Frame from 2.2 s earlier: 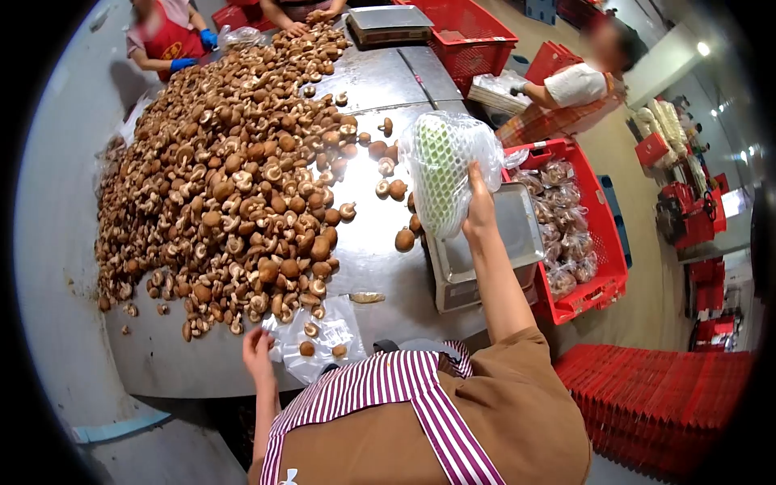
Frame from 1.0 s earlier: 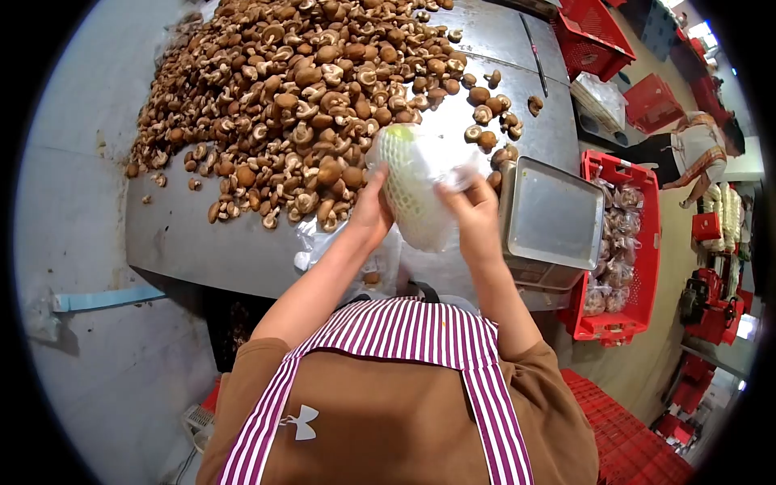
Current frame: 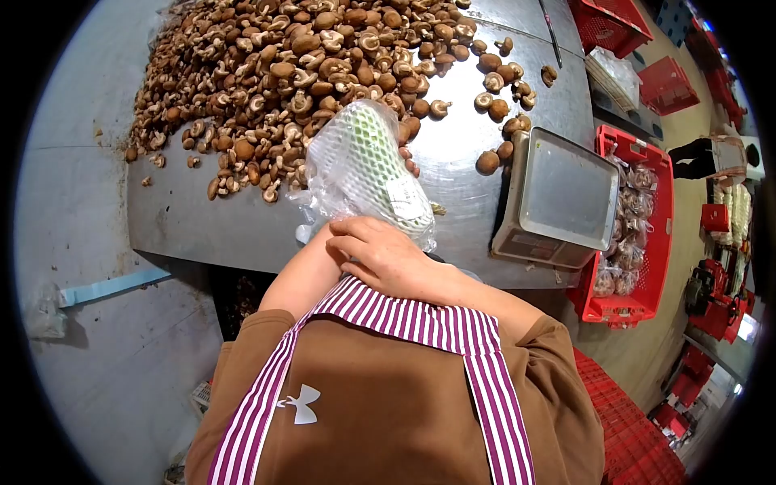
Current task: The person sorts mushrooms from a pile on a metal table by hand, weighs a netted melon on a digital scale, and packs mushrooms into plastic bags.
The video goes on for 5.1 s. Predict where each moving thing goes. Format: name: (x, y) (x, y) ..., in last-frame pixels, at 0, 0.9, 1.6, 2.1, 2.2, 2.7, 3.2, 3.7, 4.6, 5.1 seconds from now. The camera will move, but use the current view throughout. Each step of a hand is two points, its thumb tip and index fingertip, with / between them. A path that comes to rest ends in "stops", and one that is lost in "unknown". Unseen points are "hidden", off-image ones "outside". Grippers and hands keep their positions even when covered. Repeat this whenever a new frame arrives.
green melon in foam net and plastic bag: (370, 170) (393, 149) (588, 201) (586, 205) (586, 205) (586, 205) (583, 201) (563, 221) (201, 226) (142, 207)
left hand: (364, 140)/(398, 150) (374, 144)/(398, 142) (451, 209)/(459, 205) (413, 222)/(424, 219) (412, 225)/(423, 221) (394, 228)/(407, 225) (386, 225)/(401, 223) (394, 234)/(408, 225) (178, 238)/(190, 224) (140, 213)/(148, 213)
right hand: (349, 266)/(336, 245) (396, 198)/(411, 163) (599, 184)/(603, 182) (618, 229)/(621, 227) (618, 232)/(621, 230) (615, 209)/(627, 211) (607, 190)/(625, 197) (595, 201)/(586, 202) (270, 200)/(269, 197) (263, 181)/(263, 178)

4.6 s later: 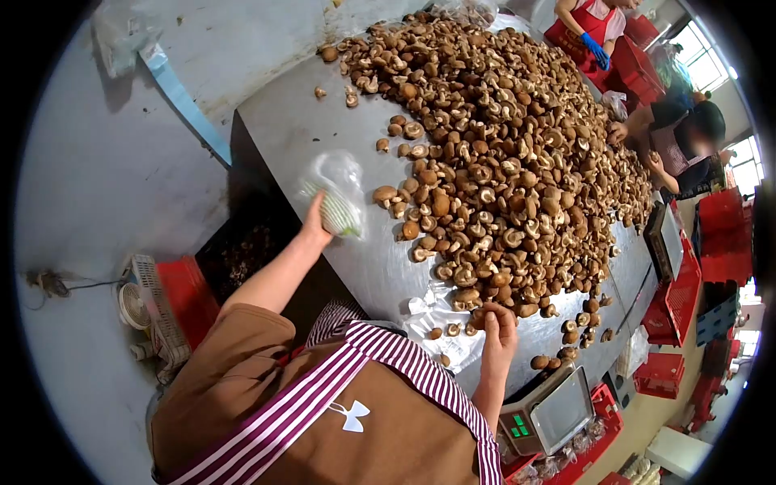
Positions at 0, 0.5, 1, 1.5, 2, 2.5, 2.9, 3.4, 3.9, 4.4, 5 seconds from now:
green melon in foam net and plastic bag: (337, 198) (292, 98) stops
handful of brown mushrooms: hidden hidden hidden hidden hidden hidden hidden (334, 99) (475, 87) (454, 152) (463, 237)
left hand: (322, 189)/(339, 191) (296, 111)/(295, 116) (359, 96)/(347, 91) (369, 67)/(354, 61) (434, 92)/(427, 95) (490, 159)/(505, 142) (415, 63)/(422, 57) (338, 104)/(333, 100) (476, 94)/(469, 89) (452, 162)/(449, 157) (395, 95)/(390, 91)
right hand: (491, 312)/(486, 305) (488, 287)/(483, 281) (486, 276)/(481, 273) (483, 234)/(479, 233) (464, 209)/(459, 208) (453, 208)/(449, 206) (469, 213)/(466, 213) (459, 220)/(456, 217) (451, 212)/(448, 210) (472, 192)/(457, 192) (490, 232)/(468, 221)

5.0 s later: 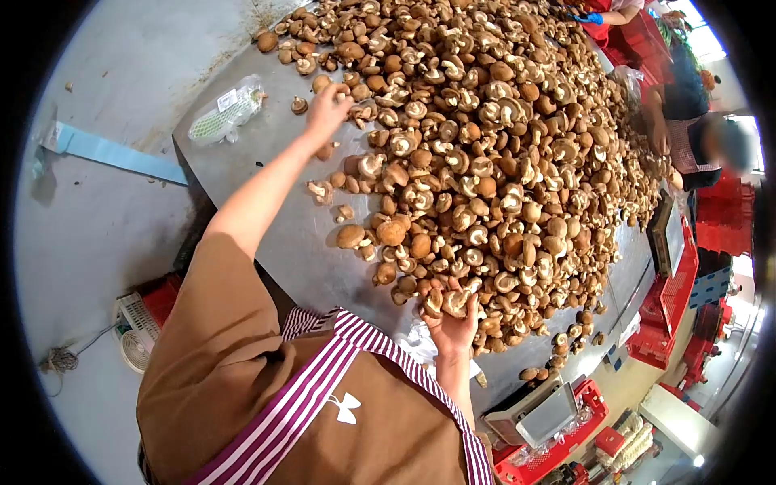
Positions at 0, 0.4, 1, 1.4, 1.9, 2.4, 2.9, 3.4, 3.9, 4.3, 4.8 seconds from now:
handful of brown mushrooms: (446, 302) (434, 296) (422, 305) (424, 318) (427, 314) (432, 311) (436, 313) (426, 318) (356, 317) (341, 325) (321, 336)
left hand: (351, 99)/(344, 91) (412, 82)/(391, 63) (467, 155)/(449, 129) (505, 257)/(533, 224) (423, 114)/(425, 107) (414, 118)/(414, 105) (413, 96)/(415, 103) (422, 159)/(419, 139) (361, 281)/(379, 293) (349, 299)/(368, 314) (325, 312)/(343, 327)
right hand: (478, 295)/(452, 279) (465, 287)/(437, 273) (454, 298)/(427, 283) (457, 312)/(430, 294) (456, 305)/(430, 291) (460, 305)/(436, 290) (463, 307)/(440, 292) (452, 312)/(430, 295) (374, 328)/(398, 296) (503, 256)/(519, 246) (344, 349)/(348, 326)

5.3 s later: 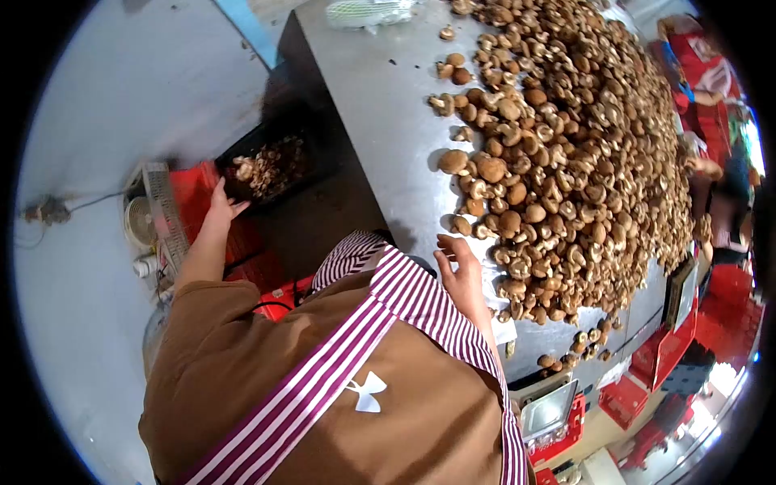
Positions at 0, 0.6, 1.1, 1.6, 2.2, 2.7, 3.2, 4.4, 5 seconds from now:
scoop of brown mushrooms: hidden (480, 172) (506, 190) (581, 220) (611, 255) hidden hidden hidden hidden
left hand: (228, 172)/(234, 183) (447, 97)/(434, 76) (535, 156)/(518, 155) (595, 206)/(589, 184) (615, 208)/(632, 196) (443, 145)/(444, 130) (458, 203)/(469, 182) (472, 208)/(475, 205) (505, 201)/(506, 213)
right hand: (438, 255)/(442, 239) (461, 240)/(452, 237) (520, 202)/(504, 191) (580, 245)/(571, 229) (602, 310)/(614, 303) (496, 285)/(496, 271) (569, 276)/(577, 272) (596, 231)/(604, 233) (550, 223)/(571, 215)

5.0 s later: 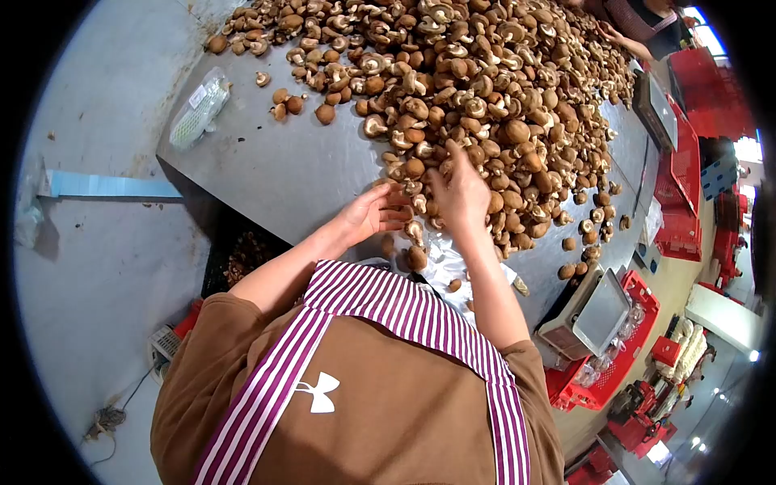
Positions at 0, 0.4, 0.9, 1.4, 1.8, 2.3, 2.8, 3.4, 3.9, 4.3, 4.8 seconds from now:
small handful of brown mushrooms: hidden hidden (367, 241) (318, 216) (224, 268) hidden hidden hidden hidden hidden hidden
large handful of brown mushrooms: hidden hidden hidden hidden hidden (373, 61) (360, 69) (352, 130) (366, 132) (376, 154) (424, 180)
left hand: (387, 182)/(404, 188) (386, 180)/(402, 186) (373, 228)/(376, 227) (318, 191)/(330, 199) (222, 252)/(220, 252) (371, 66)/(357, 53) (348, 63)/(360, 58) (359, 109)/(361, 113) (376, 113)/(378, 118) (386, 130)/(391, 134) (448, 153)/(453, 158)
right hand: (436, 170)/(451, 146) (453, 153)/(462, 141) (403, 159)/(418, 147) (399, 87)/(407, 54) (393, 142)/(386, 105) (404, 170)/(405, 151) (451, 123)/(448, 111) (422, 153)/(424, 130) (456, 170)/(458, 162) (513, 134)/(534, 128) (499, 144)/(508, 132)

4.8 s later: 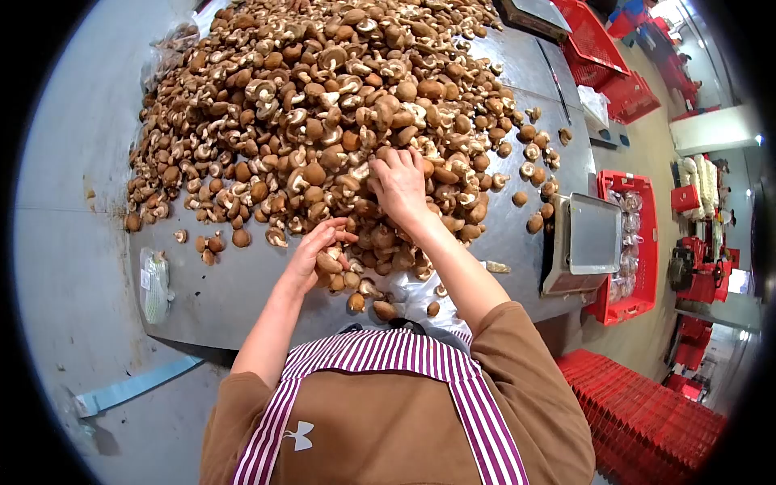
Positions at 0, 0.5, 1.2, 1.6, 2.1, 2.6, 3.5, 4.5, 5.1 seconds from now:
large handful of brown mushrooms: (330, 259) (335, 261) (345, 275) (344, 258) (331, 258) (322, 239) (328, 251) (329, 268) (340, 271)
left hand: (332, 226)/(345, 220) (324, 231)/(349, 229) (340, 247)/(358, 246) (317, 220)/(354, 215) (324, 233)/(349, 219) (297, 218)/(333, 199) (309, 232)/(343, 215) (308, 240)/(338, 236) (312, 252)/(353, 245)
right hand: (375, 179)/(375, 164) (387, 125)/(402, 97) (400, 94)/(402, 74) (346, 184)/(346, 160) (359, 112)/(374, 99) (338, 124)/(342, 111) (371, 65)/(370, 59) (337, 263)/(331, 246) (481, 178)/(486, 161)

